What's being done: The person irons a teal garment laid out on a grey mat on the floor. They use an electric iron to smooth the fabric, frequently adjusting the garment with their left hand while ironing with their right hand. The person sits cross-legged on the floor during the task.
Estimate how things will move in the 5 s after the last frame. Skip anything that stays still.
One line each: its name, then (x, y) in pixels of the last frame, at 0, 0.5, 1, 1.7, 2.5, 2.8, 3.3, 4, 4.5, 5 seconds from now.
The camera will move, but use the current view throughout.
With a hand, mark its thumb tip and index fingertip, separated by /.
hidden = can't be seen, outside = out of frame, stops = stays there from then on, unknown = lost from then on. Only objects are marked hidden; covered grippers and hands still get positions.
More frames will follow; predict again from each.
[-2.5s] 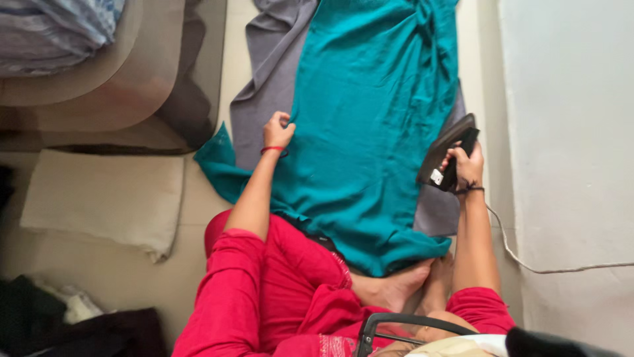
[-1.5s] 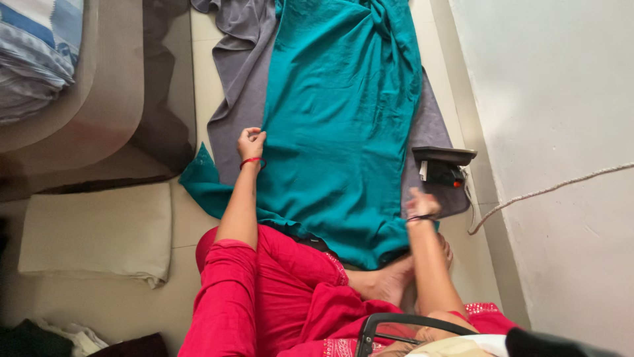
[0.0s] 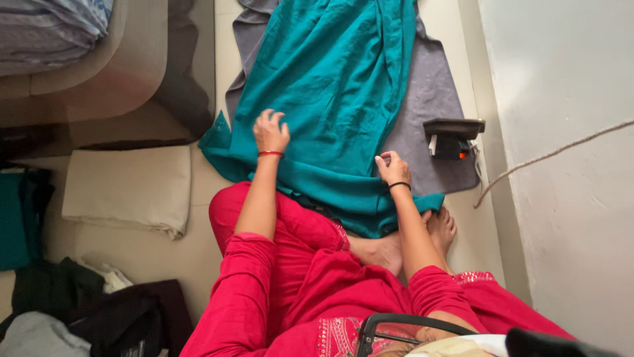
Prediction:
teal garment: (322, 109) (307, 96) (303, 97) (302, 90) (306, 80) (310, 75) (303, 77) (274, 71) (298, 61) (325, 80)
left hand: (284, 125)/(282, 116) (311, 118)/(311, 111) (317, 116)/(317, 110) (352, 133)/(342, 127) (356, 140)/(348, 134) (360, 141)/(344, 135) (347, 141)/(348, 125) (312, 98)/(311, 85) (331, 80)/(326, 58) (351, 135)/(361, 128)
right hand: (377, 159)/(384, 158) (349, 154)/(355, 148) (344, 155)/(362, 142) (375, 44)/(385, 38) (376, 16)/(387, 14) (380, 4)/(389, 2) (366, 6)/outside outside outside outside

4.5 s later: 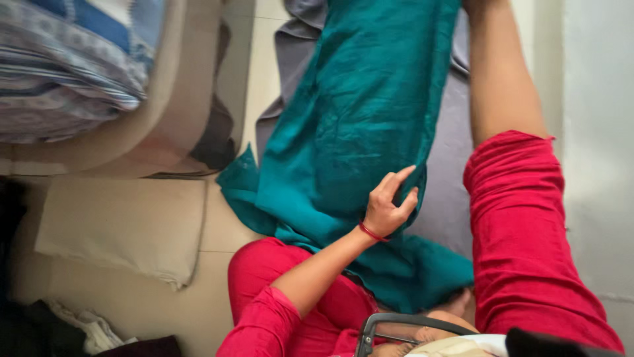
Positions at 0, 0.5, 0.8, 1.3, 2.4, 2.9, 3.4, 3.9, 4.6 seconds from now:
black electric iron: (524, 235) (524, 235) (524, 235) (524, 235) (524, 235) (524, 235) (524, 235) (524, 235) (520, 205)
teal garment: (362, 134) (382, 145) (395, 155) (385, 153) (396, 176) (379, 167) (383, 171) stops
left hand: (414, 190)/(412, 167) (418, 237)/(431, 231) (321, 160)/(308, 146) (295, 165)/(284, 161) (337, 177)/(334, 166) (417, 225)/(412, 222) (430, 243)/(424, 238) (430, 255)/(428, 245) (412, 250)/(414, 242)
right hand: (446, 20)/(456, 13) (525, 78)/(556, 60) (444, 215)/(446, 208) (417, 231)/(419, 231) (409, 254)/(427, 245) (419, 256)/(416, 244) (424, 254)/(424, 248) (434, 225)/(443, 220) (515, 178)/(525, 179)

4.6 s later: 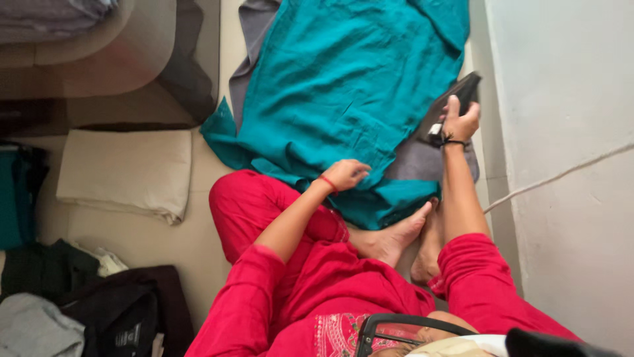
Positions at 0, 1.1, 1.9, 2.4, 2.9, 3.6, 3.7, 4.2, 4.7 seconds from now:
black electric iron: (449, 109) (399, 132) (375, 149) (394, 109) (371, 141) (382, 97) (381, 98) (356, 135) (352, 109)
left hand: (367, 175)/(369, 169) (338, 126)/(338, 119) (331, 165)/(335, 120) (327, 166)/(330, 113) (333, 112)/(329, 94) (310, 94)/(310, 91) stops
right hand: (453, 97)/(464, 99) (412, 119)/(418, 123) (383, 139)/(389, 141) (403, 92)/(409, 96) (377, 123)/(384, 127) (392, 74)/(398, 78) (392, 75)/(398, 79) (359, 125)/(366, 127) (356, 92)/(363, 95)

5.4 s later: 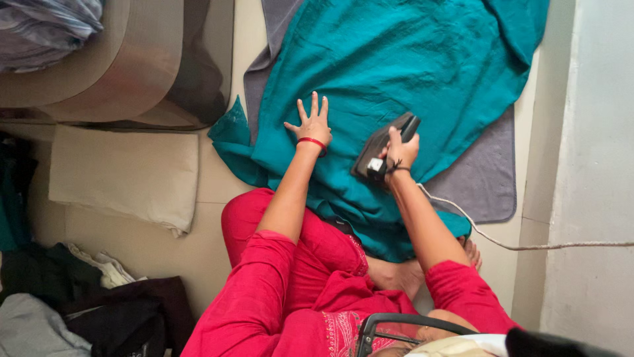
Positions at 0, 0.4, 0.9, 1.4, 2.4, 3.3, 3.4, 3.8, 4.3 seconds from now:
black electric iron: (384, 150) (400, 100) (374, 145) (372, 101) (378, 149) (425, 85) (430, 99) (389, 142) (376, 61)
left hand: (329, 132)/(325, 98) (323, 132)/(324, 98) (319, 122)/(319, 97) (318, 118)/(317, 96) (304, 113)/(302, 87) (300, 105)/(301, 82) (302, 104)/(303, 81) (310, 93)/(312, 76) (312, 90)/(310, 71)
right hand: (392, 128)/(399, 133) (412, 69)/(419, 76) (372, 127)/(382, 128) (368, 80)/(379, 80) (372, 142)/(379, 131) (426, 68)/(440, 55) (429, 84)/(444, 72) (377, 138)/(390, 128) (362, 44)/(379, 37)

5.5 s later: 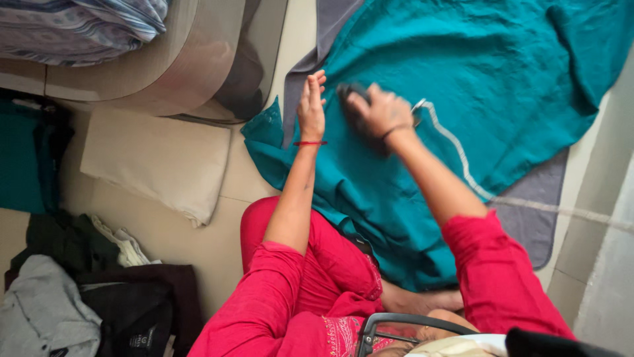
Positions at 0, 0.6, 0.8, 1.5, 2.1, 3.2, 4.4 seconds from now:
black electric iron: (369, 117) (380, 120) (378, 105) (379, 124) (416, 71) (428, 89) (525, 111)
left hand: (309, 81)/(320, 72) (322, 82)/(333, 78) (326, 84)/(336, 80) (325, 86)/(335, 81) (332, 88)/(341, 83) (346, 101)/(351, 97) (386, 146)/(378, 110)
right hand: (351, 99)/(373, 96) (367, 99)/(385, 97) (365, 85)/(384, 84) (364, 111)/(378, 105) (405, 38)/(424, 45) (424, 57)/(439, 67) (533, 79)/(546, 91)

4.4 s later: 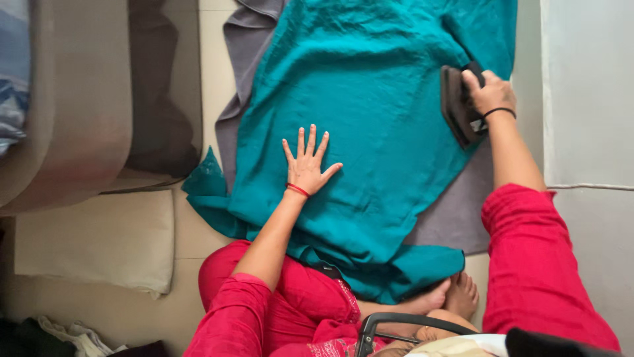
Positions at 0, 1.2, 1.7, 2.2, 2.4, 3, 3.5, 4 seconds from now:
black electric iron: (464, 104) (445, 78) (414, 128) (404, 102) (424, 59) (390, 114) (373, 116) (398, 49)
left hand: (340, 165)/(325, 132) (335, 160)/(319, 129) (332, 159)/(313, 129) (331, 160)/(311, 128) (332, 157)/(313, 127) (324, 147)/(314, 125) (316, 142)/(309, 121) (322, 139)/(314, 118)
right hand: (462, 74)/(478, 81) (437, 49)/(454, 52) (404, 111)/(419, 109) (392, 80)/(409, 80) (416, 22)/(435, 28) (396, 77)/(397, 92) (389, 78)/(386, 95) outside/(415, 17)

